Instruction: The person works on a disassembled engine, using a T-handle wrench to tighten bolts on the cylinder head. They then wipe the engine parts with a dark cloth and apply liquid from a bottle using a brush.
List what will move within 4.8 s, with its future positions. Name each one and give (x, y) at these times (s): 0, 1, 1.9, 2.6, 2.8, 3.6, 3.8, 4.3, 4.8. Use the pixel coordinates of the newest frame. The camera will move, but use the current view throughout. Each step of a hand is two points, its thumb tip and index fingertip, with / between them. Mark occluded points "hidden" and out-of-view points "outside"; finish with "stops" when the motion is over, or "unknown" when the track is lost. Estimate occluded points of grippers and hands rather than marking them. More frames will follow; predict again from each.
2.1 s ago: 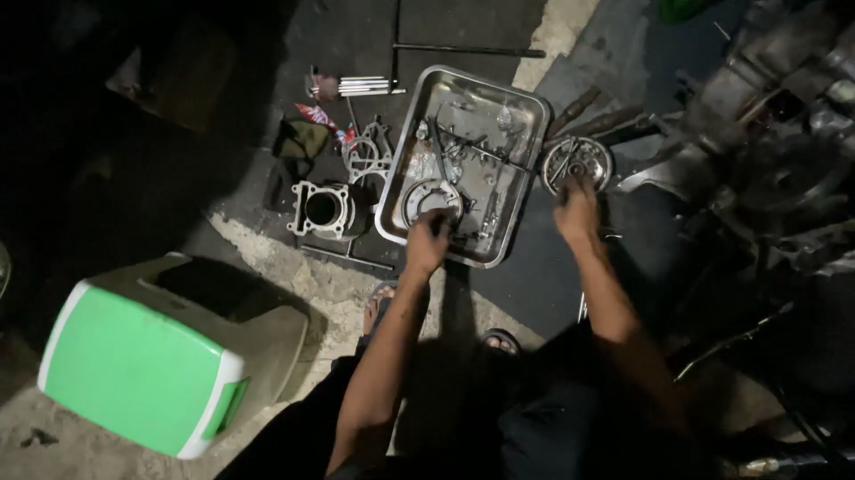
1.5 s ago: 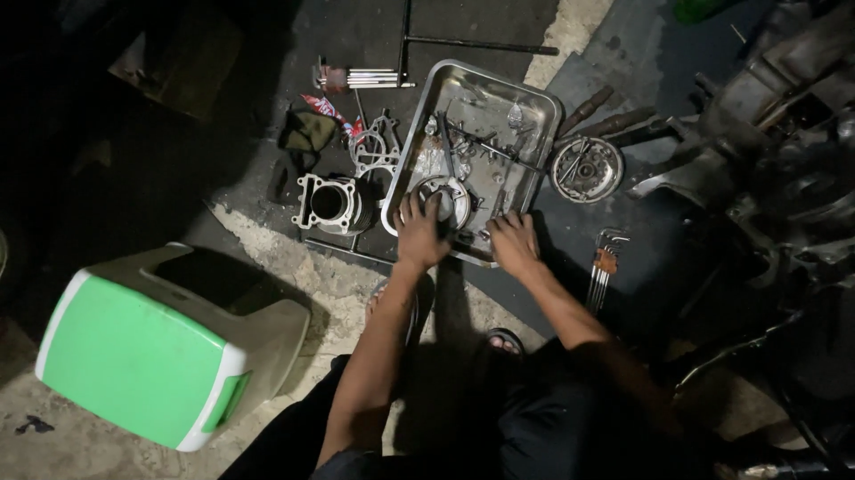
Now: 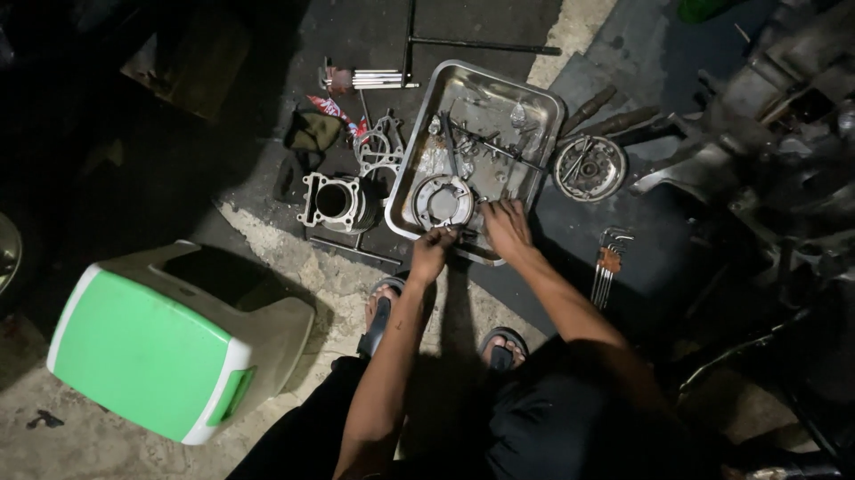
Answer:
small silver bolt: (450, 233) (521, 200) (531, 193) (555, 195) (569, 198) (605, 212) (605, 204) hidden hidden
small silver bolt: hidden (528, 204) (544, 195) (567, 193) (582, 197) hidden hidden hidden hidden
left hand: (456, 234)/(456, 238) (513, 198)/(518, 193) (518, 184)/(528, 190) (547, 187)/(554, 189) (564, 190)/(570, 195) (613, 207)/(609, 211) (611, 199)/(608, 203) (575, 185)/(573, 188) (448, 158)/(458, 161)
right hand: (486, 230)/(485, 210) (527, 208)/(533, 200) (558, 197)/(549, 194) (576, 205)/(573, 195) (591, 209)/(589, 200) (642, 254)/(643, 244) (648, 272)/(647, 263) (593, 265)/(592, 251) (481, 138)/(479, 126)

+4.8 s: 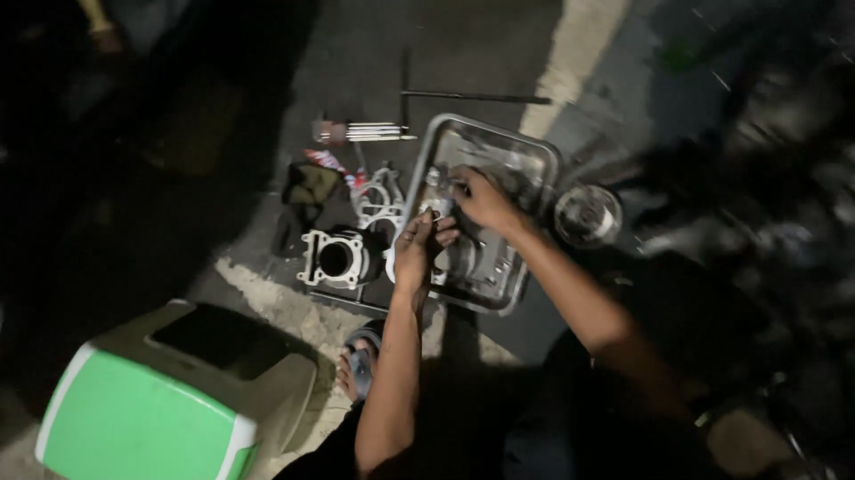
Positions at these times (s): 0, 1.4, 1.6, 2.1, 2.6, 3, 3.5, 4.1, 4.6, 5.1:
black T-handle wrench: (464, 96) (507, 94) (535, 106) (716, 317) (754, 375) (784, 422) (794, 425) (771, 447) (749, 413) (740, 378)
left hand: (426, 215)/(436, 215) (418, 159)/(432, 152) (432, 143)/(449, 142) (556, 157)/(575, 155) (655, 200)/(667, 196) (690, 216)/(717, 224) (716, 219)/(728, 232) (728, 234)/(748, 242) (734, 229)/(757, 239) (801, 179)/(830, 191)
right hand: (453, 190)/(448, 177) (504, 100)/(516, 111) (591, 157)/(607, 180) (791, 410)/(794, 460) outside outside outside outside outside outside/(758, 445)

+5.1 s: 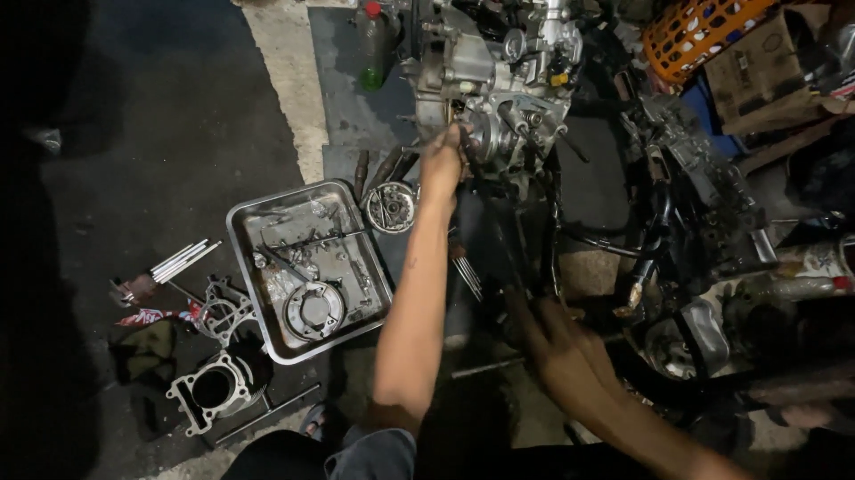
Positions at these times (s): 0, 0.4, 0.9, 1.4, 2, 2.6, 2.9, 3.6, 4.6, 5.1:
black T-handle wrench: (501, 260) (502, 239) (497, 228) (501, 219) (506, 207) (507, 190) (516, 187) (532, 205) (524, 204) (523, 202)
left hand: (453, 129)/(471, 128) (464, 115)/(467, 119) (460, 116)/(463, 117) (458, 117)/(463, 118) (457, 115)/(461, 116) (453, 139)/(467, 138) (477, 163)/(479, 191) (512, 181)/(529, 184) (502, 172)/(508, 199) (500, 175)/(500, 197)
right hand: (532, 335)/(515, 288) (515, 318)/(500, 267) (491, 320)/(493, 257) (511, 324)/(502, 254) (517, 295)/(504, 228) (522, 261)/(535, 236) (547, 234)/(548, 260) (620, 313)/(600, 252) (560, 262)/(546, 321) (541, 262)/(565, 294)

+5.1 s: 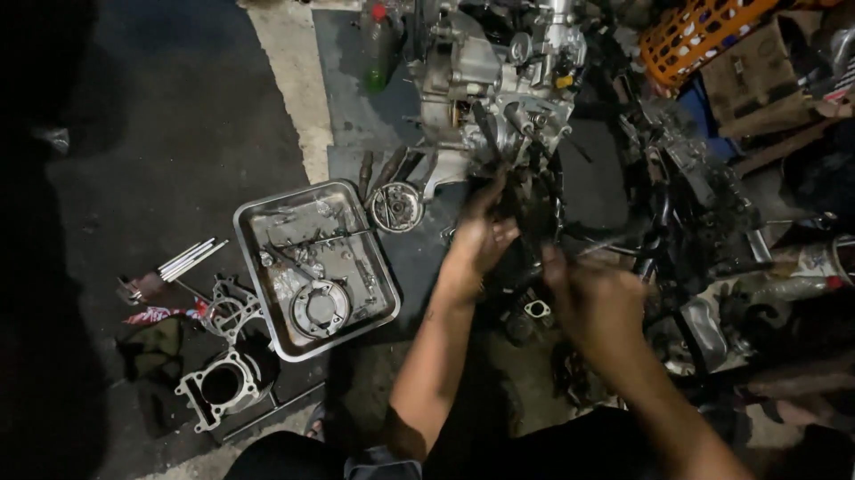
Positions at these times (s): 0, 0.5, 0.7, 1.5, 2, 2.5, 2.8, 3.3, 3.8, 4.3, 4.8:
left hand: (502, 174)/(502, 196) (498, 179)/(511, 201) (500, 174)/(516, 183) (499, 170)/(514, 191) (496, 170)/(514, 192) (496, 175)/(514, 185) (503, 175)/(518, 179) (501, 181)/(515, 182) (504, 160)/(519, 176) (500, 157)/(499, 185) (501, 169)/(516, 164)
right hand: (545, 258)/(569, 290) (576, 285)/(576, 268) (579, 264)/(579, 296) (556, 279)/(544, 258) (550, 266)/(550, 260) (595, 293)/(584, 256) (535, 254)/(548, 246) (583, 309)/(572, 264) (532, 267)/(559, 272) (547, 278)/(599, 237) (546, 266)/(533, 231)

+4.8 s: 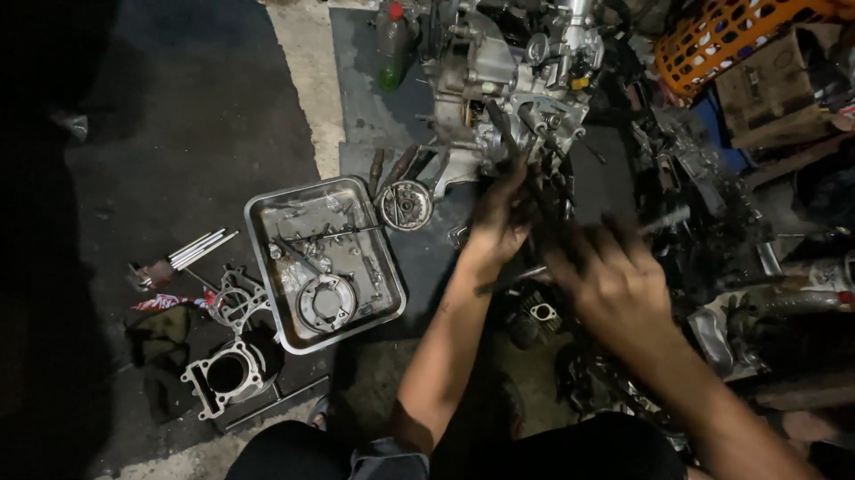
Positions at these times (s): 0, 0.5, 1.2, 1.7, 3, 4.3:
black T-handle wrench: (536, 193) (536, 191) (532, 194) (536, 194) (579, 235) (561, 255)
left hand: (518, 168)/(534, 164) (522, 164)/(534, 174) (516, 152)/(522, 144) (519, 162)/(532, 171) (450, 174)/(462, 162) (441, 156)/(461, 145)
right hand: (562, 268)/(550, 232) (546, 244)/(565, 276) (575, 254)/(609, 249) (570, 286)/(551, 234) (642, 298)/(630, 271) (641, 338)/(634, 301)

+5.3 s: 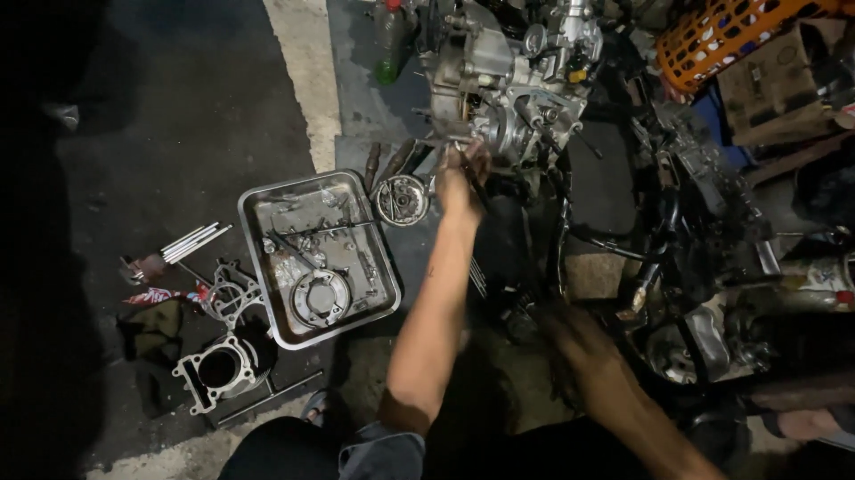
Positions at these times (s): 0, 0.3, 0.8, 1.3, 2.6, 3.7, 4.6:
black T-handle wrench: (513, 247) (508, 245) (506, 237) (507, 233) (512, 216) (523, 228) (521, 230)
left hand: (448, 150)/(465, 143) (455, 151)/(465, 147) (467, 151)/(470, 140) (466, 150)/(469, 141) (462, 162)/(465, 157) (500, 222)/(505, 218) (511, 213)/(516, 203)
right hand: (555, 360)/(538, 316) (550, 353)/(534, 302) (527, 319)/(521, 287) (522, 313)/(521, 276) (524, 277)/(517, 256) (570, 287)/(571, 317) (569, 317)/(579, 312)

